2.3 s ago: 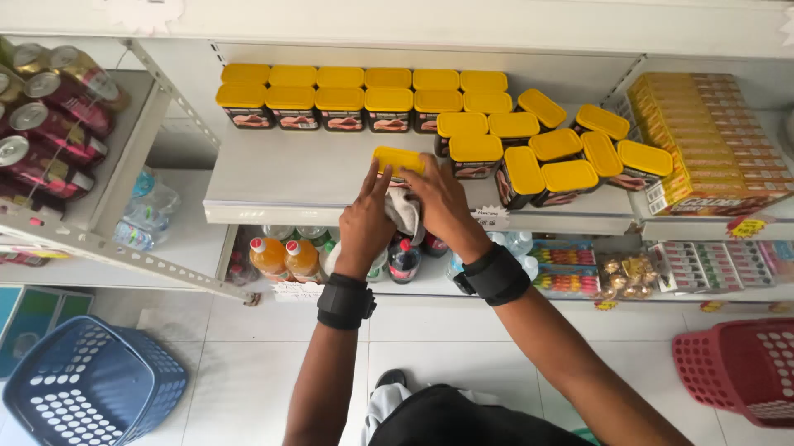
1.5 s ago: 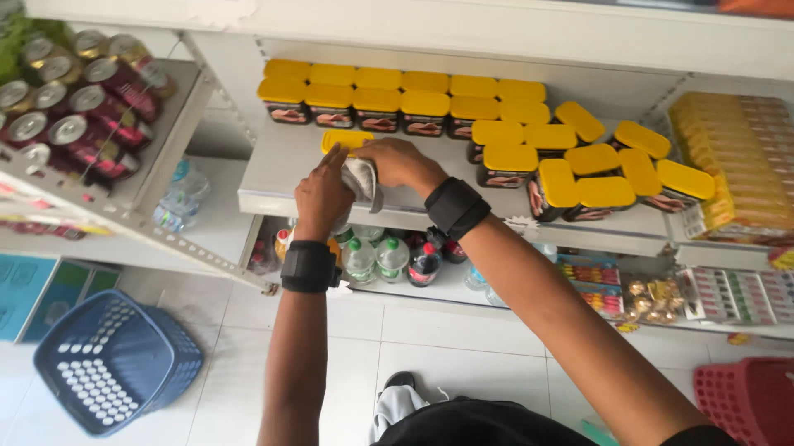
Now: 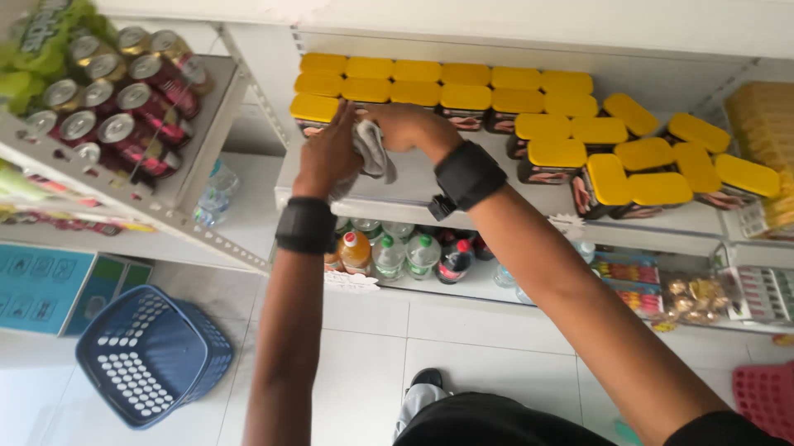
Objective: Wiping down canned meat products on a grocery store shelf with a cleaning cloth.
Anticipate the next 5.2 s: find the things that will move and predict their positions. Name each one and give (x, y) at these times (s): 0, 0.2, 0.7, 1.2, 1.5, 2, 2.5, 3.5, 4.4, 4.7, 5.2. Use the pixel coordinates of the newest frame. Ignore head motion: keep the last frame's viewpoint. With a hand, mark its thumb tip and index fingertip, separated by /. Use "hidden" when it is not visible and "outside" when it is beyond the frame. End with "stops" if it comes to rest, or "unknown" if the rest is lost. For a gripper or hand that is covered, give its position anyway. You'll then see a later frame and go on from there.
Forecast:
black meat can with yellow lid: (553, 160) (553, 160) (538, 158) (522, 177) (558, 192) (539, 227) (532, 231) (544, 251) (551, 268) (543, 263) (558, 259)
gray cleaning cloth: (371, 150) (443, 169) (517, 211) (497, 217) (441, 216) (485, 247) (469, 246) (487, 257) (485, 262) (470, 256) (507, 264)
left hand: (355, 155)/(349, 101) (422, 177)/(428, 121) (497, 212)/(522, 160) (480, 212)/(461, 191) (437, 233)/(449, 206) (509, 279)/(523, 255) (531, 273)/(518, 228) (524, 274)/(514, 239) (512, 295)/(506, 247) (499, 290)/(495, 252) (543, 292)/(534, 224)
right hand: (386, 139)/(364, 128) (459, 161)/(431, 134) (533, 190)/(529, 160) (515, 190)/(519, 165) (539, 210)/(563, 179) (548, 236)/(540, 210) (553, 274)/(541, 198) (554, 273)/(555, 195) (554, 260)/(522, 227) (550, 264)/(538, 204) (542, 245)/(527, 234)

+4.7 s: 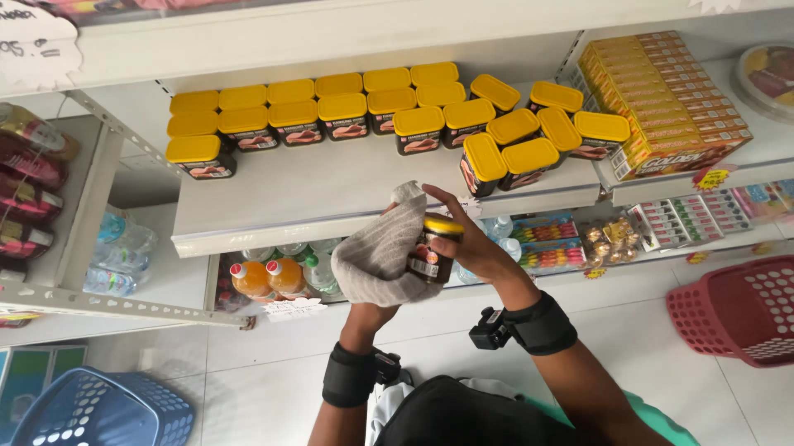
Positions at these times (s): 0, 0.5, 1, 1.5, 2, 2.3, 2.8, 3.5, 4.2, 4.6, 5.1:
black meat can with yellow lid: (435, 245) (446, 238) (423, 237) (399, 223) (421, 231) (433, 253) (432, 239) (405, 244) (451, 223) (433, 240) (426, 221)
gray cleaning cloth: (380, 255) (397, 255) (384, 267) (357, 263) (379, 262) (400, 251) (386, 263) (366, 278) (411, 253) (394, 259) (383, 255)
left hand: (415, 280)/(402, 246) (438, 272)/(409, 212) (436, 277)/(406, 227) (400, 264)/(395, 255) (408, 285)/(403, 257) (420, 285)/(420, 246) (417, 278)/(413, 260) (410, 259)/(385, 225) (444, 269)/(430, 218) (447, 279)/(421, 236) (421, 253)/(391, 222)
right hand: (433, 245)/(420, 191) (441, 228)/(429, 221) (435, 243)/(415, 209) (406, 270)/(411, 198) (400, 274)/(416, 197) (406, 268)/(409, 212) (432, 271)/(416, 219) (434, 255)/(396, 217) (448, 210)/(438, 189) (435, 232)/(429, 209) (422, 240)/(422, 198)

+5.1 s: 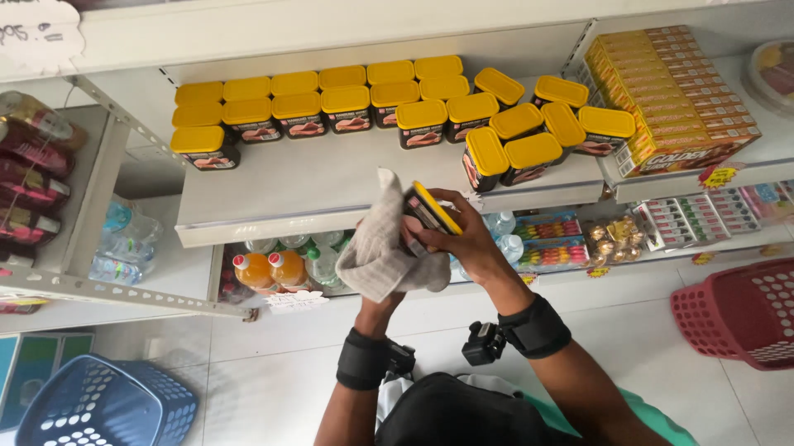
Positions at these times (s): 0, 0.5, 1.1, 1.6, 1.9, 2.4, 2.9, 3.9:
black meat can with yellow lid: (428, 217) (439, 232) (429, 227) (412, 223) (402, 201) (374, 175) (370, 167) (346, 173)
gray cleaning cloth: (385, 250) (389, 244) (380, 251) (357, 248) (344, 247) (344, 210) (357, 197) (297, 209)
left hand: (423, 249)/(393, 218) (421, 246)/(421, 217) (420, 260)/(396, 208) (393, 249)/(380, 224) (375, 225)/(366, 197) (367, 213)/(359, 181) (373, 215)/(379, 191) (326, 220)/(323, 188)
right hand: (423, 236)/(425, 194) (421, 246)/(434, 201) (424, 246)/(433, 205) (421, 220)/(422, 207) (397, 211)/(408, 184) (365, 191)/(378, 158) (395, 190)/(381, 165) (359, 187)/(348, 167)

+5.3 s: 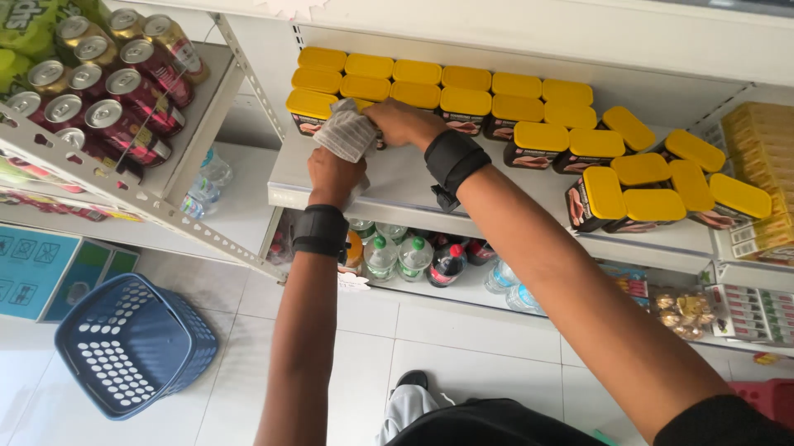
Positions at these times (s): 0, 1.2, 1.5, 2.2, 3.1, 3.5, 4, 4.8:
black meat can with yellow lid: (360, 116) (395, 110) stops
black meat can with yellow lid: (537, 145) (549, 126) (539, 132) (516, 179) (548, 250) (534, 255) (551, 250) (545, 259)
gray cleaning cloth: (346, 134) (530, 145) (520, 148) (502, 202) (501, 261) (491, 272) (503, 275) (501, 288)
left hand: (358, 155)/(349, 144) (539, 167)/(550, 139) (520, 171)/(519, 157) (510, 221)/(521, 202) (538, 280)/(530, 237) (524, 289)/(521, 254) (538, 281)/(539, 250) (538, 302)/(534, 258)
right hand: (377, 139)/(366, 123) (546, 165)/(560, 132) (560, 156)/(555, 131) (521, 201)/(532, 175) (552, 271)/(560, 230) (538, 266)/(537, 228) (547, 272)/(541, 239) (602, 277)/(579, 218)

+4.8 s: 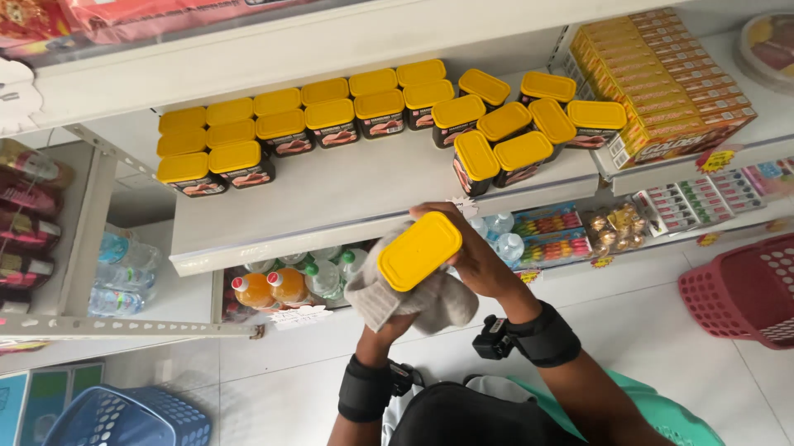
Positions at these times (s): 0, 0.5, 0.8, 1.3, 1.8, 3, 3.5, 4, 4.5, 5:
black meat can with yellow lid: (419, 253) (414, 247) (424, 251) (420, 259) (420, 259) (436, 260) (417, 255) (408, 226) (404, 177) (401, 174)
gray cleaning cloth: (397, 294) (385, 297) (380, 287) (383, 286) (375, 287) (381, 292) (372, 284) (366, 259) (361, 227) (378, 204)
left hand: (434, 293)/(416, 253) (403, 272)/(384, 232) (403, 280)/(396, 252) (430, 294)/(393, 243) (417, 284)/(391, 246) (414, 285)/(374, 237) (410, 282)/(384, 245) (396, 252)/(374, 223) (395, 218)/(386, 193) (397, 219)/(405, 200)
right hand: (451, 258)/(428, 207) (415, 256)/(417, 201) (424, 263)/(416, 201) (425, 287)/(432, 212) (427, 286)/(424, 237) (434, 284)/(425, 233) (417, 278)/(419, 216) (408, 248)/(410, 200) (402, 190)/(412, 153) (431, 180)/(415, 153)

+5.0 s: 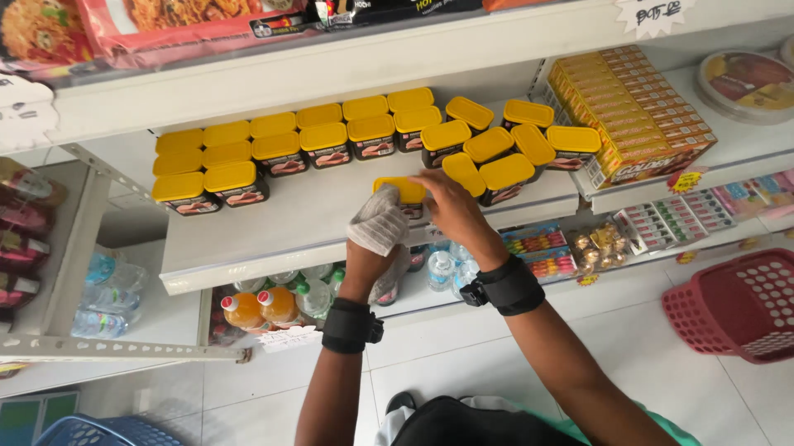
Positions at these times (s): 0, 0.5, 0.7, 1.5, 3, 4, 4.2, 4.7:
black meat can with yellow lid: (401, 197) (392, 198) (389, 189) (385, 195) (290, 179) stops
black meat can with yellow lid: (464, 177) (464, 177) (464, 177) (464, 177) (464, 177) (406, 200) (410, 204) (414, 209)
gray cleaning cloth: (378, 225) (376, 232) (367, 221) (383, 235) (317, 213) (376, 237) (373, 247) (371, 254)
left hand: (397, 240)/(405, 222) (398, 242)/(400, 226) (392, 231)/(392, 207) (402, 241)/(402, 218) (337, 211)/(333, 192) (407, 246)/(391, 220) (411, 248)/(387, 215) (384, 239)/(369, 211)
right hand: (429, 202)/(413, 177) (412, 216)/(404, 193) (403, 223)/(391, 206) (413, 216)/(397, 195) (341, 203)/(323, 184) (417, 214)/(411, 196) (421, 217)/(420, 197) (422, 207)/(407, 188)

